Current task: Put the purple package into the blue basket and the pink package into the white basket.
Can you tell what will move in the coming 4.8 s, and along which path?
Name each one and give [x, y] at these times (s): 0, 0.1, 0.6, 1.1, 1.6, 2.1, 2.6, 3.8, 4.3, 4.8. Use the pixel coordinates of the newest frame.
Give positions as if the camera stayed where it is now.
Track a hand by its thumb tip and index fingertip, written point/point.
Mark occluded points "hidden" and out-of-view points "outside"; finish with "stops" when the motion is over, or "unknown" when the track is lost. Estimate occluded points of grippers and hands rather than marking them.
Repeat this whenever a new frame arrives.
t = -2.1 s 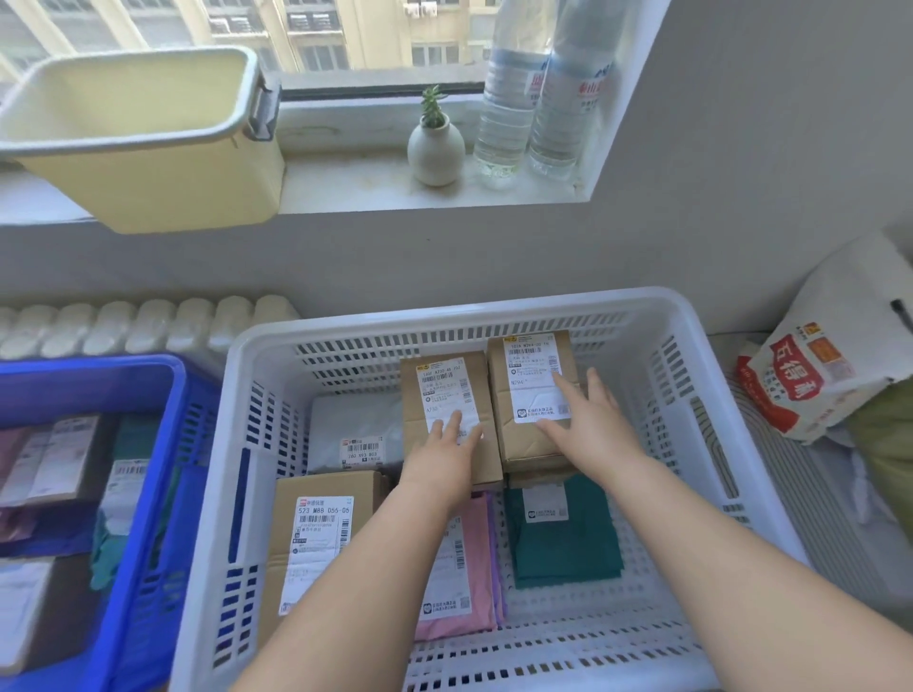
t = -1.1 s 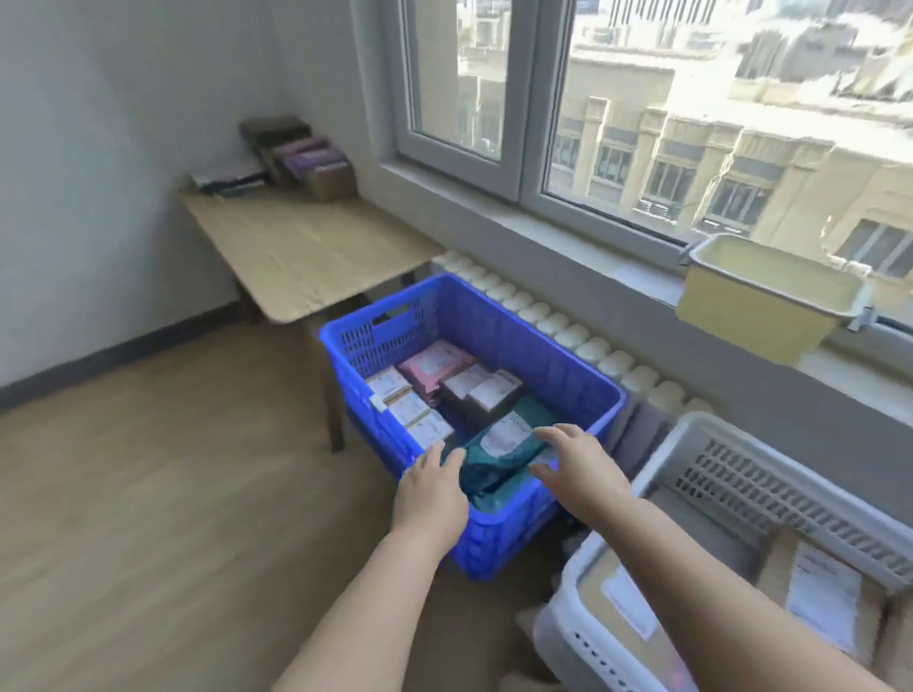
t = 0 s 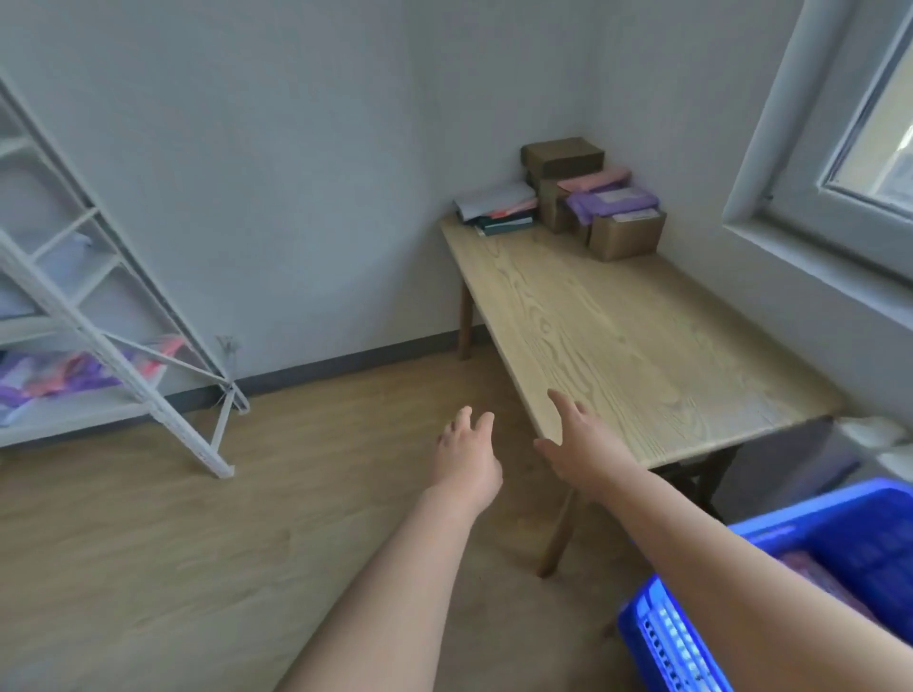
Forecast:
purple mailer package: [618, 201] [618, 201] [618, 201] [618, 201] [618, 201] [618, 201] [616, 203] [585, 197] [584, 196] [573, 256]
left hand: [487, 448]/[488, 404] [472, 411]/[471, 373] [451, 287]/[458, 265] [507, 230]/[517, 216] [548, 204]/[561, 193] [579, 190]/[597, 183] [582, 202]/[601, 196] [569, 176]/[572, 179] [568, 169]/[574, 174] [562, 226]/[562, 226]
right hand: [538, 436]/[552, 382] [515, 403]/[530, 353] [482, 287]/[497, 267] [537, 232]/[554, 219] [571, 204]/[586, 193] [594, 187]/[614, 192] [604, 198]/[624, 205] [580, 180]/[585, 183] [575, 177]/[583, 181] [569, 238]/[572, 240]

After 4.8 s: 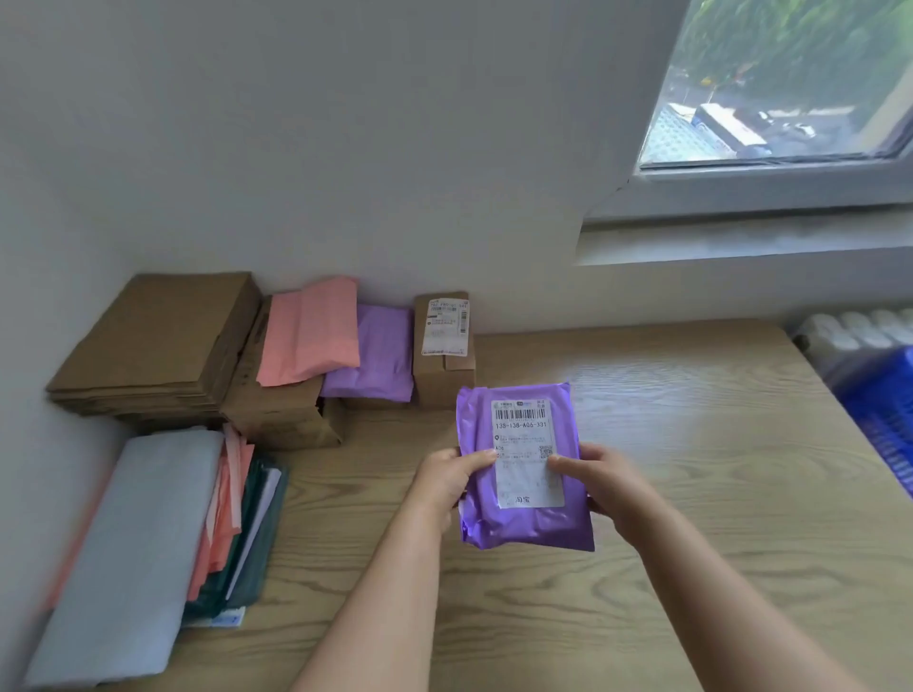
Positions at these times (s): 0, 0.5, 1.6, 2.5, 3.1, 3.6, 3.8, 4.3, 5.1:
purple mailer package: [524, 465] [517, 526] [516, 528] [516, 528] [516, 528] [516, 528] [516, 528] [509, 526] [522, 537]
pink mailer package: [310, 331] [310, 331] [319, 337] [437, 346] [461, 366] [491, 382] [530, 418] [600, 504] [609, 530]
left hand: [496, 460]/[492, 459] [476, 500]/[464, 489] [294, 372]/[307, 364] [410, 349]/[425, 350] [433, 367]/[446, 370] [464, 390]/[473, 388] [505, 421]/[504, 423] [475, 507]/[459, 499] [557, 543]/[555, 533]
right hand: [550, 467]/[543, 459] [546, 523]/[557, 494] [331, 358]/[341, 358] [468, 360]/[482, 338] [482, 391]/[474, 382] [498, 387]/[495, 381] [526, 422]/[527, 409] [592, 505]/[592, 490] [608, 525]/[600, 515]

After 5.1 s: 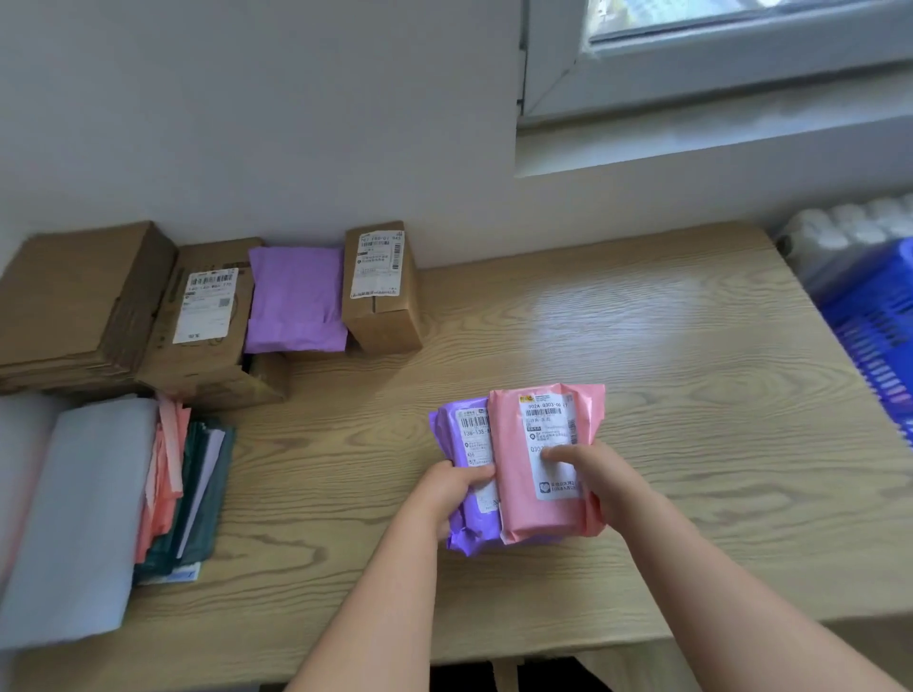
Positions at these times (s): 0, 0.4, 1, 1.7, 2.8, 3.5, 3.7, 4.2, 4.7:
purple mailer package: [475, 471] [584, 430] outside outside outside [856, 351] [855, 353] [881, 351] [881, 351]
pink mailer package: [548, 462] [687, 466] outside outside outside outside [904, 357] outside outside
left hand: [495, 479]/[496, 469] [617, 454]/[617, 436] outside outside outside/[881, 345] [883, 388]/[850, 357] [878, 387]/[846, 358] outside outside
right hand: [545, 458]/[538, 449] [676, 454]/[673, 439] outside outside outside [908, 352]/[900, 352] [902, 350]/[894, 349] outside outside

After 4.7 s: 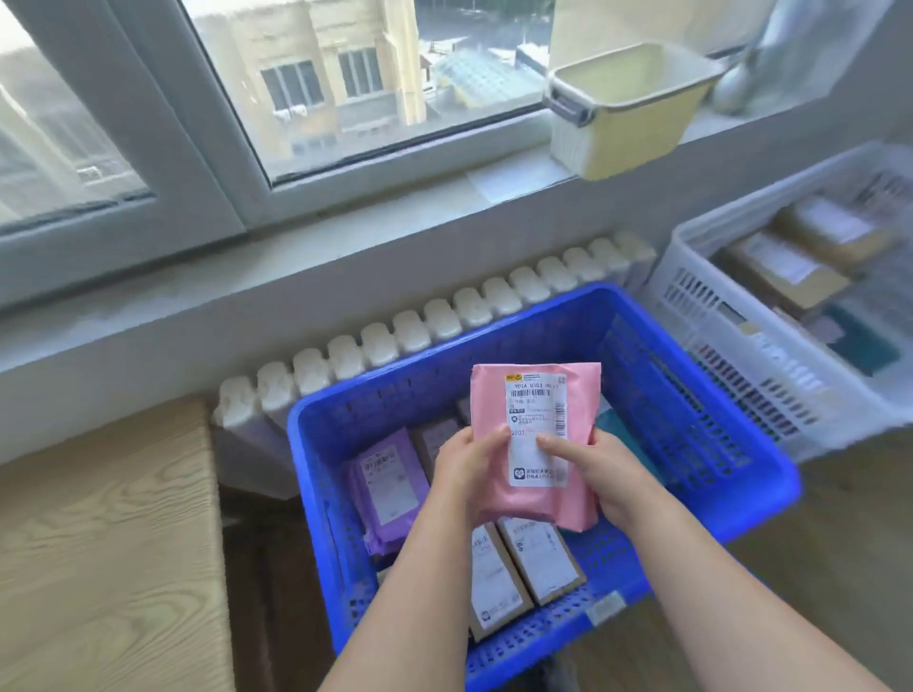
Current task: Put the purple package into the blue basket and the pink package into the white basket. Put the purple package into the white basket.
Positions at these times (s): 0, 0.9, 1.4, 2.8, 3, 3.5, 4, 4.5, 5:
pink mailer package: [535, 444] outside outside [836, 367] [852, 356] [839, 362] [832, 368] stops
left hand: [509, 435]/[512, 435] outside outside [834, 342]/[797, 326] [848, 347]/[817, 325] unknown
right hand: [535, 446]/[537, 430] outside outside [850, 367]/[847, 366] [856, 348]/[853, 328] [895, 387]/[815, 358] [877, 373]/[809, 365] [882, 300]/[857, 308] [868, 318]/[833, 324]

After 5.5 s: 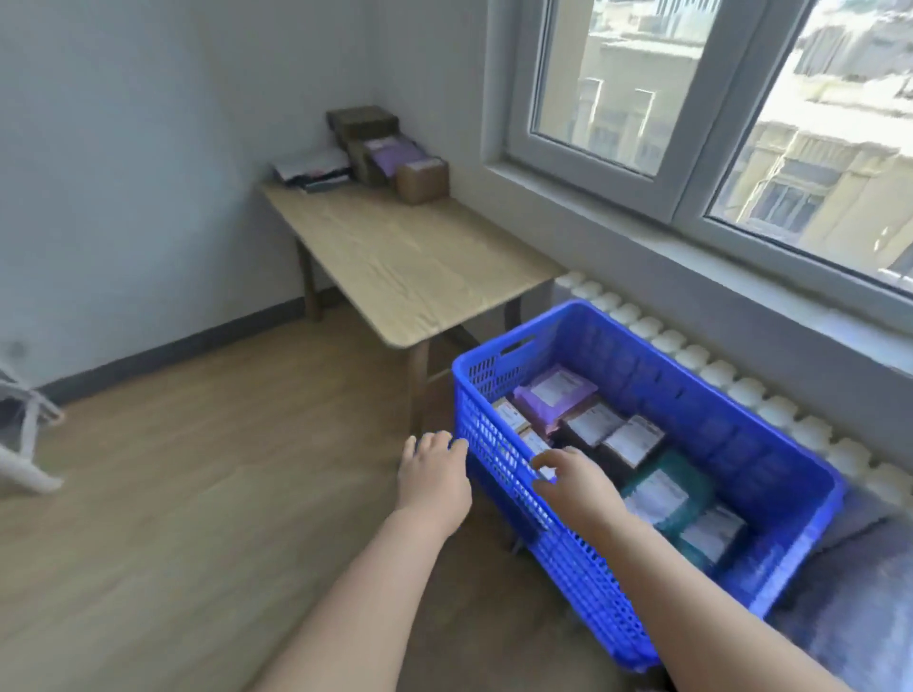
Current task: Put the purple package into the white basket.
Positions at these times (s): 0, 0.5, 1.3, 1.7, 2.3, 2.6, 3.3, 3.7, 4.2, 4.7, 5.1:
purple mailer package: [399, 155] [399, 155] [399, 155] [399, 155] [399, 155] [399, 155] [399, 155] [395, 139] [377, 115] [376, 128] [374, 125]
left hand: [459, 464]/[465, 435] [366, 351]/[370, 334] [276, 232]/[283, 224] [305, 190]/[313, 187] [340, 161]/[351, 157] [350, 153]/[363, 150] [379, 165]/[396, 152] [375, 141]/[387, 136] [360, 128]/[366, 126] [353, 149]/[363, 144] [346, 126]/[363, 128]
right hand: [537, 485]/[527, 469] [421, 343]/[420, 332] [315, 232]/[323, 226] [334, 190]/[342, 185] [364, 164]/[374, 161] [369, 158]/[379, 153] [384, 170]/[400, 158] [391, 151]/[407, 146] [385, 119]/[403, 123] [370, 122]/[382, 126] [371, 122]/[382, 120]

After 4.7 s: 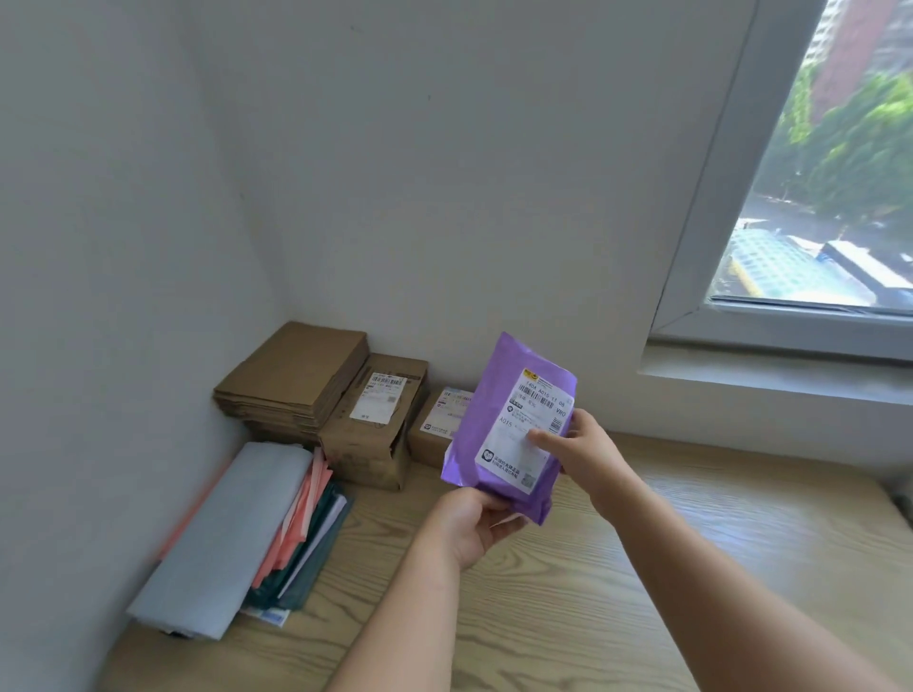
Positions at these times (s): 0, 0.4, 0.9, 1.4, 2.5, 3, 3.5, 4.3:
purple mailer package: [511, 427] [518, 428] [494, 428] [500, 434] [646, 484] outside outside hidden
left hand: [507, 513]/[523, 487] [499, 485]/[503, 452] [476, 448]/[471, 443] [481, 456]/[479, 446] [628, 500]/[627, 486] outside unknown
right hand: [527, 435]/[541, 422] [529, 433]/[541, 412] [512, 443]/[516, 426] [517, 443]/[528, 425] [660, 513]/[661, 495] outside unknown

